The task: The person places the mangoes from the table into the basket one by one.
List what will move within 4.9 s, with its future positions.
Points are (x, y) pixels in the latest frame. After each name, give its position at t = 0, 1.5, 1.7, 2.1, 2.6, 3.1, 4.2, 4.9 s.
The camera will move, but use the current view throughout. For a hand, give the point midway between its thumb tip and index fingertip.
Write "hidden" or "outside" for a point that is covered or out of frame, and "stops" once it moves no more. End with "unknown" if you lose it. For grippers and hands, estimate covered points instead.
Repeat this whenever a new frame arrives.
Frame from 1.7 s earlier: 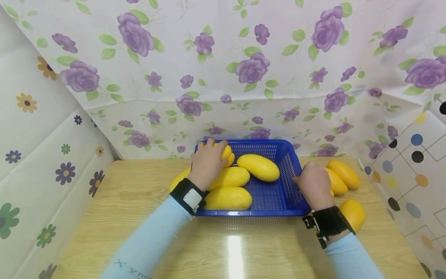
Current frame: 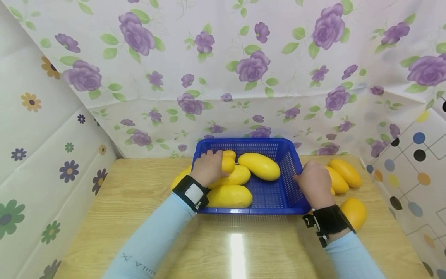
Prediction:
large yellow mango: (180, 179) (180, 179) (182, 180) (183, 181) (184, 180) (183, 178) (183, 152) (250, 170)
left hand: (223, 163) (176, 172) (180, 176) (185, 180) (187, 179) (183, 178) (180, 157) (243, 172)

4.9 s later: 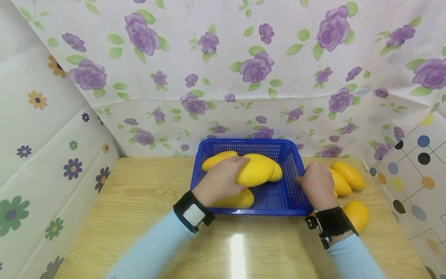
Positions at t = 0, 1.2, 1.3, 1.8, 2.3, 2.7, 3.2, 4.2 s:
large yellow mango: (253, 170) (276, 192) (276, 193) (276, 194) (276, 193) (275, 193) (272, 193) (267, 194)
left hand: (245, 172) (269, 195) (269, 195) (270, 189) (269, 196) (266, 194) (264, 188) (197, 163)

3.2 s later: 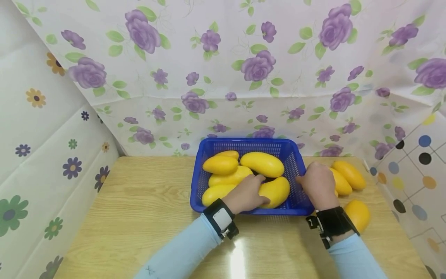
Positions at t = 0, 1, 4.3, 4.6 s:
small orange-yellow mango: (358, 215) (358, 215) hidden (332, 161)
left hand: (264, 188) (197, 162) (192, 177) (192, 176)

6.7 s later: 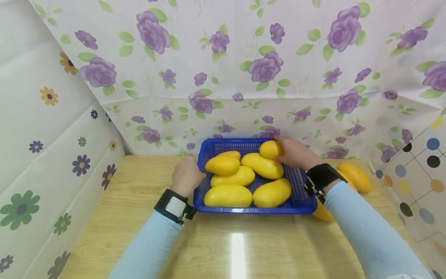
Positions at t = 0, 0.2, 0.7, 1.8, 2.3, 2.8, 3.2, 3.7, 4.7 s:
small orange-yellow mango: (355, 177) (355, 177) (355, 177) (353, 175) (354, 175) (364, 182) (366, 162) (322, 137) (276, 170)
right hand: (270, 148) (275, 144) (314, 137) (345, 167) (349, 170) (357, 179) (359, 162) (316, 137) (275, 170)

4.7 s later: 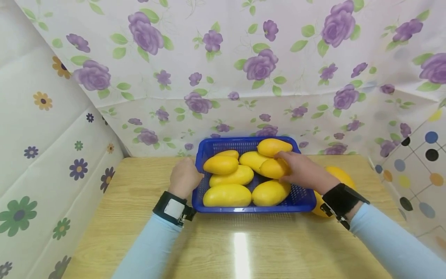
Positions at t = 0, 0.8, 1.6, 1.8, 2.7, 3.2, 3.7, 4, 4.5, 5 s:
small orange-yellow mango: (340, 177) (340, 177) (340, 177) (340, 177) (347, 181) (344, 164) (298, 134) (261, 138) (242, 147) (244, 151)
right hand: (273, 168) (274, 170) (318, 154) (328, 162) (338, 175) (334, 163) (291, 134) (255, 138) (238, 148) (239, 149)

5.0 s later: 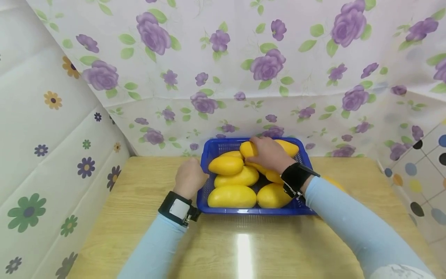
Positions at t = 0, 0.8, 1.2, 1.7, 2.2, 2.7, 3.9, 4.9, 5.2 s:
small orange-yellow mango: (334, 184) (334, 184) (334, 184) (334, 184) (334, 184) (333, 187) (334, 180) (259, 158) (250, 168)
right hand: (245, 150) (246, 149) (259, 145) (304, 144) (321, 168) (324, 182) (328, 178) (255, 162) (248, 171)

